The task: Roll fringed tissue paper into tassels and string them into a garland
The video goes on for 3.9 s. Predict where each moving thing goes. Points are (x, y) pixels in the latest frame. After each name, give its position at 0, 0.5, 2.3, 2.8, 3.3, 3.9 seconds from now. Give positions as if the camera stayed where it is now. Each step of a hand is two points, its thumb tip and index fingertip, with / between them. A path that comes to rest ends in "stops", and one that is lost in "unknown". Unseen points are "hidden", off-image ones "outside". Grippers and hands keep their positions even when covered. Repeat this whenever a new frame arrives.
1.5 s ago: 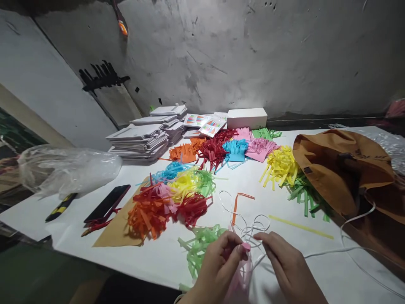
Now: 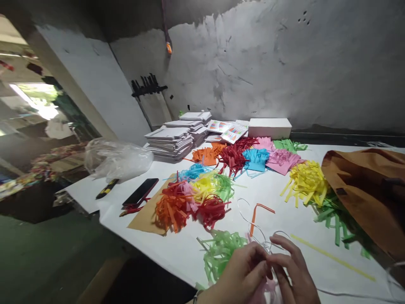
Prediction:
pink paper tassel: (261, 289) (257, 277) (175, 209) hidden hidden (192, 243)
yellow paper tassel: (205, 187) (205, 187) (205, 187) (208, 186) (209, 192) (221, 240)
white string: (266, 239) (265, 241) hidden hidden (244, 216) (275, 246)
left hand: (275, 263)/(272, 267) (265, 250)/(263, 257) (175, 185)/(175, 181) (213, 180)/(211, 176) (210, 197)/(214, 201) (215, 252)/(222, 257)
right hand: (277, 264)/(268, 262) (274, 260)/(272, 245) unknown

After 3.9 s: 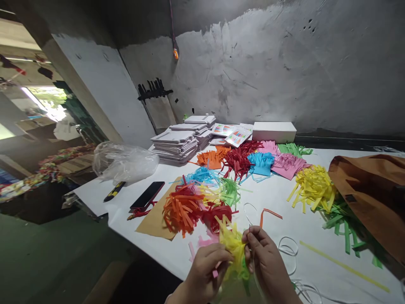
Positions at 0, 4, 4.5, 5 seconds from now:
pink paper tassel: (204, 247) (223, 273) (263, 295) (270, 295)
yellow paper tassel: (232, 245) (274, 215) stops
green paper tassel: (244, 272) (326, 222) (299, 242) (299, 242)
white string: (288, 253) (292, 271) (297, 250) (296, 249)
left hand: (226, 258)/(234, 262) (236, 233)/(236, 237) (267, 253)/(266, 256) (272, 262)/(264, 259)
right hand: (248, 233)/(246, 237) (309, 234)/(313, 246) (278, 277)/(270, 279) (279, 275)/(274, 280)

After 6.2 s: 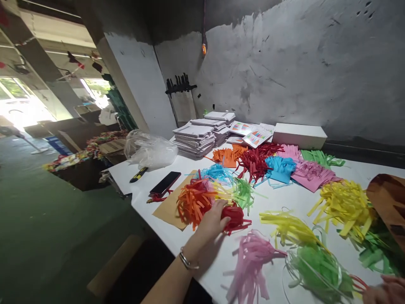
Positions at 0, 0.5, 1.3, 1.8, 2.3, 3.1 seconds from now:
red paper tassel: (233, 218) (272, 268) (286, 295) outside outside outside
white string: (339, 286) (345, 286) (342, 280) (300, 274) (303, 273) (297, 271)
pink paper tassel: (204, 184) (212, 193) (230, 213) (232, 215) stops
left hand: (228, 218)/(235, 210) (270, 288)/(279, 297) (223, 209)/(229, 206) (280, 288)/(282, 287) (277, 289)/(286, 301) outside

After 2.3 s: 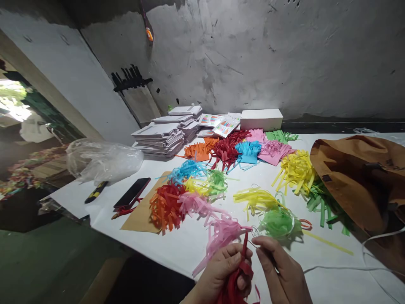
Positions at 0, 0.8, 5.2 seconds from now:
red paper tassel: (235, 280) (241, 283) (254, 236)
left hand: (240, 253)/(248, 259) (245, 263)/(256, 259) (177, 168)/(175, 164)
right hand: (261, 252)/(252, 244) (250, 250)/(242, 240) unknown

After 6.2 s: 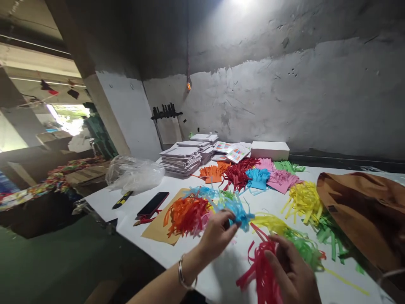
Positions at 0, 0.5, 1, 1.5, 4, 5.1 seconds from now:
blue paper tassel: (233, 210) outside (269, 298) (265, 297) (247, 279) (257, 286)
white string: hidden outside (338, 290) hidden hidden (333, 281)
left hand: (237, 222)/(235, 227) (269, 282)/(275, 282) (274, 270)/(277, 282) (270, 268)/(272, 280) (268, 274)/(273, 274) (265, 262)/(264, 264)
right hand: (269, 254)/(268, 242) (277, 280)/(270, 279) (295, 287)/(280, 270) unknown

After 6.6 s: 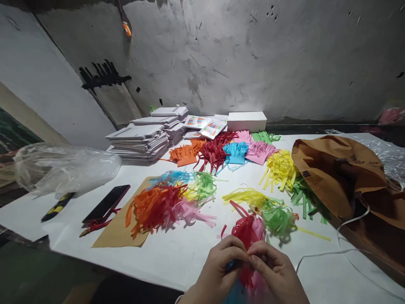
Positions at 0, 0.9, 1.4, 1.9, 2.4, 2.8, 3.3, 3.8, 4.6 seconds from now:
pink paper tassel: (258, 231) (248, 245) (277, 201) (291, 205) (291, 205) (291, 205) (277, 200) hidden hidden
yellow paper tassel: (247, 198) (247, 198) (301, 220) (294, 232) (294, 232) (284, 225) (346, 228) (346, 228) hidden
green paper tassel: (278, 218) (278, 218) (282, 234) (266, 247) (266, 247) (271, 241) (319, 226) (319, 226) hidden
red paper tassel: (244, 230) (241, 237) (273, 191) (286, 199) (286, 199) (286, 199) (242, 198) (282, 187) (268, 188)
blue paper tassel: (234, 283) (222, 258) (251, 203) (235, 209) (235, 209) (235, 209) (235, 209) (285, 212) (267, 209)
white string: (310, 256) hidden hidden outside (256, 145) (223, 169) (218, 180) (216, 184) (216, 223)
left hand: (243, 264)/(253, 267) (238, 219)/(243, 217) (262, 188)/(277, 178) (317, 199)/(313, 167) (224, 74)/(250, 64) (132, 87)/(142, 76) (159, 115)/(167, 105) (136, 144)/(141, 145) (230, 256)/(229, 265)

